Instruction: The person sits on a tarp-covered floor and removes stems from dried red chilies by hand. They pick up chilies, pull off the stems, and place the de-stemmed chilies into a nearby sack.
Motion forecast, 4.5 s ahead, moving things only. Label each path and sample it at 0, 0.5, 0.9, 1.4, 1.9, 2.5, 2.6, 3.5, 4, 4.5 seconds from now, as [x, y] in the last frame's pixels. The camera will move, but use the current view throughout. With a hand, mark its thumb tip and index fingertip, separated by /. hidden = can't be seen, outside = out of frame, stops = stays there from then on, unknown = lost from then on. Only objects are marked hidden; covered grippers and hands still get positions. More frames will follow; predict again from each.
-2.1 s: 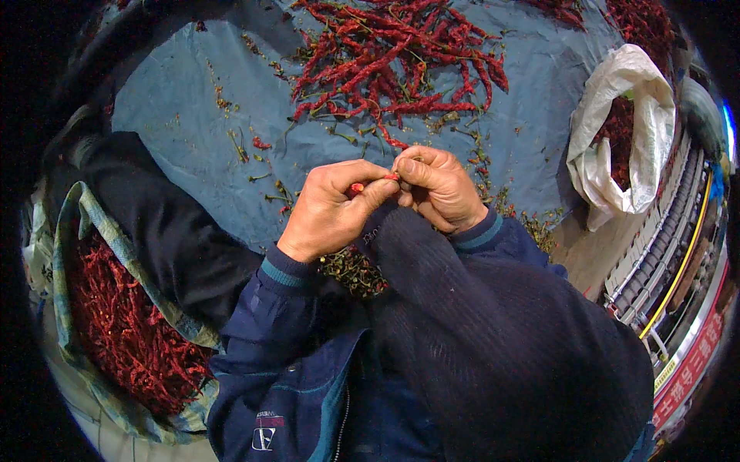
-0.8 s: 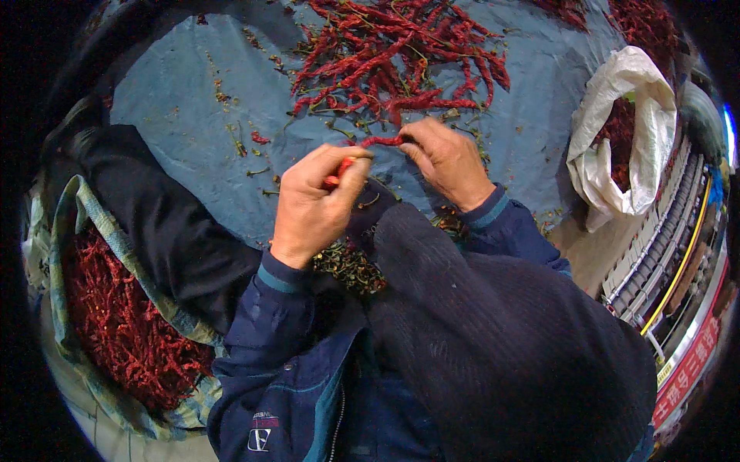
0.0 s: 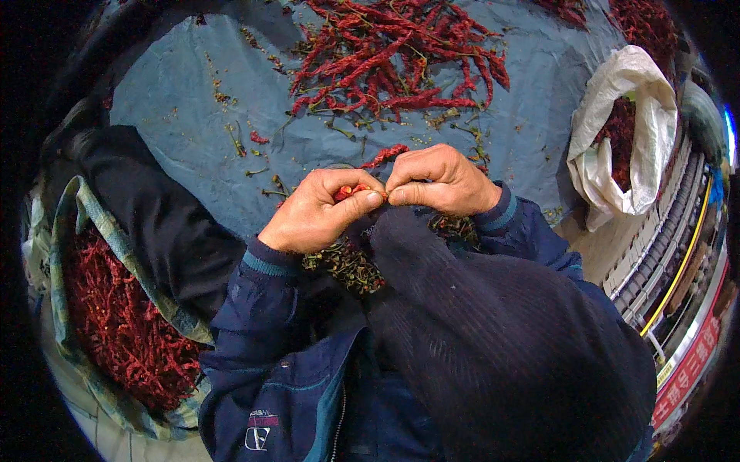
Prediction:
bunch of dried red chilies: [350, 193] [328, 173] [351, 157] [355, 172] [355, 196] [328, 168] [331, 166] [372, 177] [334, 177] [356, 167]
wrinkled dried red chili: [385, 155] [385, 156] [389, 186] [371, 215] [376, 231] hidden hidden hidden hidden hidden
thick dried red chili: [414, 99] [414, 99] [414, 99] [414, 99] [414, 99] [418, 103] [418, 102] [387, 180] [359, 217] hidden
left hand: [378, 196]/[380, 196] [323, 154]/[337, 164] [368, 157]/[366, 148] [382, 172]/[382, 173] [374, 170]/[385, 177] [363, 168]/[358, 153] [366, 163]/[365, 152] [404, 181]/[396, 186] [364, 166]/[368, 172] [391, 155]/[396, 149]
right hand: [394, 196]/[393, 195] [425, 159]/[431, 150] [406, 165]/[407, 153] [398, 185]/[406, 173] [411, 184]/[404, 190] [448, 94]/[446, 82] [448, 95]/[446, 82] [417, 194]/[424, 179] [429, 181]/[421, 170] [477, 115]/[479, 104]

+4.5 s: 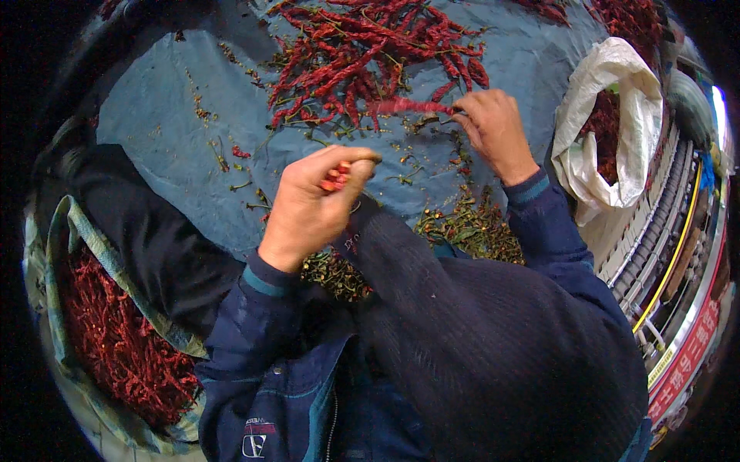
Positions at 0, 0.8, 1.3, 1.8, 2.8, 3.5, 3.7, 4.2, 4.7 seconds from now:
bunch of dried red chilies: [335, 178] [366, 185] [324, 174] [321, 171] [332, 157] [334, 157] [327, 158] [313, 160] [300, 155]
long dried red chili: [410, 106] [384, 189] hidden hidden hidden hidden hidden hidden hidden
short dried red chili: [443, 90] [443, 90] [443, 90] [409, 103] [361, 161] hidden hidden hidden hidden
dried red chili: hidden hidden hidden hidden [409, 109] [397, 127] hidden hidden hidden
tapered dried red chili: hidden hidden hidden hidden hidden hidden hidden [385, 87] [367, 149]
left hand: [370, 164]/[374, 157] [402, 191]/[395, 204] [361, 172]/[366, 164] [351, 171]/[348, 166] [357, 148]/[360, 143] [362, 148]/[364, 152] [356, 149]/[358, 149] [330, 142]/[342, 143] [338, 143]/[333, 131]
right hand: [458, 118]/[459, 106] [414, 214]/[419, 200] [440, 168]/[437, 160] [413, 118]/[420, 113] [383, 169]/[389, 163] [398, 145]/[395, 149] [391, 146]/[389, 143] [414, 89]/[417, 76] [405, 103]/[398, 116]

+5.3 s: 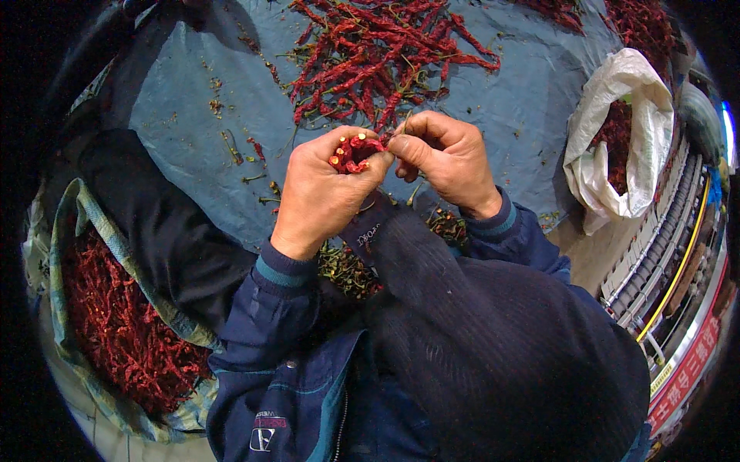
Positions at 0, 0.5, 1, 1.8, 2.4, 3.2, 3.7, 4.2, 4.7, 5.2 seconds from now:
bunch of dried red chilies: [354, 154] [324, 162] [318, 163] [343, 154] [362, 160] [293, 168] [284, 165] [339, 164] [304, 159] [318, 161]
tapered dried red chili: [376, 146] [368, 194] [364, 202] hidden hidden hidden hidden hidden hidden hidden
slender dried red chili: [388, 112] [388, 112] [385, 118] [367, 200] [382, 208] hidden hidden hidden hidden hidden
dried red chili with stem: hidden hidden hidden hidden hidden [327, 108] [380, 96] [361, 142] [331, 221] hidden
dried red chili with stem: hidden hidden hidden hidden hidden hidden hidden hidden [382, 93] [380, 66]
left hand: [383, 154]/[379, 144] [346, 157]/[352, 158] [351, 151]/[356, 150] [380, 149]/[380, 154] [389, 147]/[395, 157] [313, 142]/[312, 162] [303, 141]/[312, 148] [371, 155]/[364, 144] [332, 147]/[336, 144] [353, 149]/[352, 136]
right hand: [395, 143]/[393, 143] [405, 180]/[410, 189] [402, 87]/[401, 95] [390, 143]/[391, 142] [402, 153]/[407, 146] [344, 97]/[344, 84] [410, 80]/[407, 65] [381, 138]/[375, 137] [391, 142]/[403, 151] [406, 79]/[410, 77]

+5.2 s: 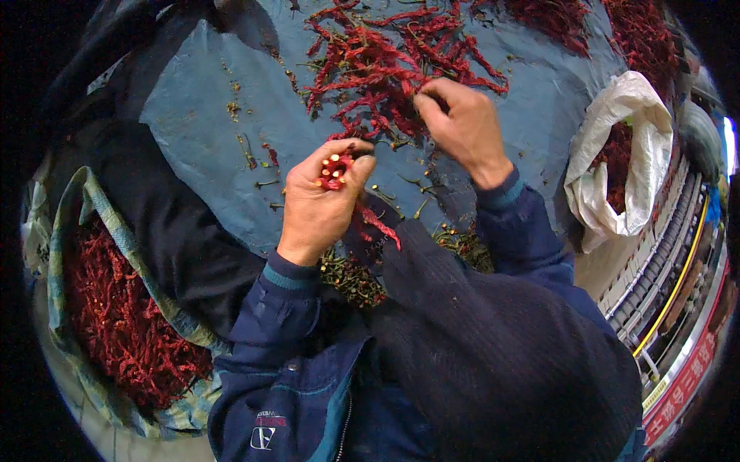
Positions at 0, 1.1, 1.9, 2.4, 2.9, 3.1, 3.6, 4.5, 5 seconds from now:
bunch of dried red chilies: [335, 171] [359, 175] [311, 172] [301, 169] [321, 166] [325, 172] [328, 182] [312, 180] [335, 176]
dried red chili with stem: [399, 83] [383, 169] hidden hidden hidden hidden hidden hidden hidden
dark dried red chili: hidden hidden [353, 93] [379, 146] [341, 149] [344, 157] hidden hidden hidden
left hand: [370, 162]/[370, 149] [397, 176]/[394, 174] [332, 157]/[340, 156] [334, 162]/[329, 147] [355, 156]/[352, 143] [358, 165]/[354, 153] [361, 180]/[358, 151] [335, 174]/[338, 170] [360, 165]/[363, 155]
right hand: [423, 97]/[426, 96] [408, 151]/[399, 165] [364, 101]/[371, 86] [359, 114]/[359, 112] [359, 143]/[355, 139] [365, 146]/[361, 148] [372, 176]/[378, 167] [371, 166]/[355, 163] [367, 151]/[356, 115]

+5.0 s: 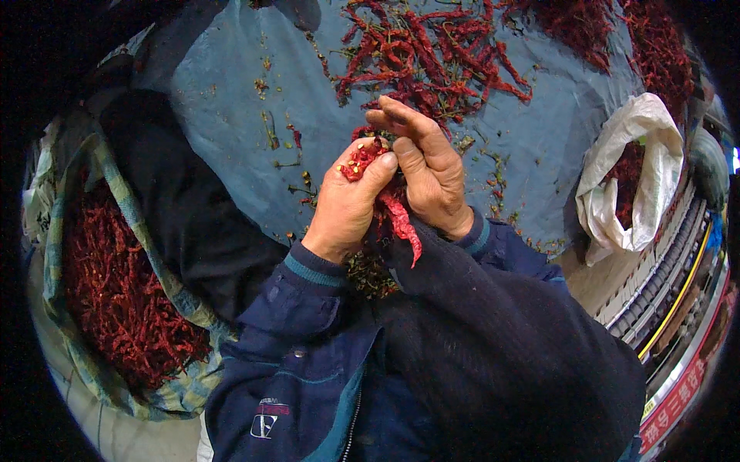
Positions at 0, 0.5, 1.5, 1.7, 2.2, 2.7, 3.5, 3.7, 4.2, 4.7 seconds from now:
bunch of dried red chilies: [362, 163] [350, 164] [374, 197] [366, 196] [360, 179] [361, 188] [367, 203] [361, 198] [354, 184] [352, 186]
left hand: [388, 154]/[391, 145] [381, 164]/[377, 147] [392, 211]/[390, 191] [385, 206]/[381, 187] [374, 188]/[364, 175] [382, 200]/[376, 189] [386, 219]/[381, 214] [386, 213]/[389, 213] [386, 197]/[391, 177] [386, 198]/[389, 174]
right hand: [398, 141]/[391, 104] [394, 160]/[390, 150] [400, 196]/[395, 195] [394, 197]/[394, 193] [399, 195]/[400, 191] [398, 199]/[397, 189] [404, 231]/[397, 216] [403, 223]/[403, 209] [426, 177]/[411, 173] [417, 180]/[408, 171]

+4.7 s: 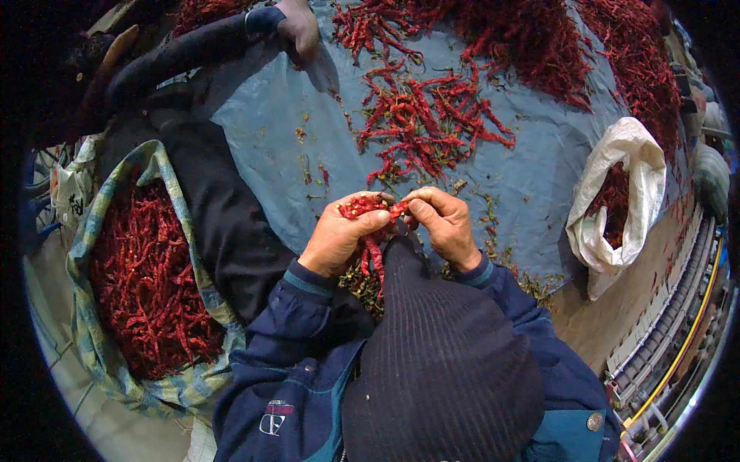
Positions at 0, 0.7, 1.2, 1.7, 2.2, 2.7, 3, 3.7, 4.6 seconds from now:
bunch of dried red chilies: [364, 210] [238, 240] [155, 273] hidden hidden hidden hidden hidden hidden
twisted dried red chili: [380, 171] [380, 171] [380, 171] [365, 180] [358, 184] [353, 210] [358, 218] hidden hidden
small red chili piece: [325, 174] [325, 174] [325, 174] [325, 174] [325, 174] [325, 174] [325, 174] [322, 178] [349, 196]
left hand: [387, 215]/[392, 200] [233, 225]/[234, 208] [159, 300]/[141, 287] [130, 313]/[127, 296] [223, 261]/[216, 237] [357, 213]/[353, 202] [354, 222]/[359, 217] [337, 178]/[328, 176] [358, 200]/[360, 191]
right hand: [412, 204]/[405, 199] [426, 194]/[421, 200] [421, 211]/[422, 207] [372, 179]/[370, 174] [389, 167]/[385, 164] [363, 197]/[362, 199] [365, 203]/[363, 213] [365, 217]/[371, 221] [368, 199]/[367, 193]

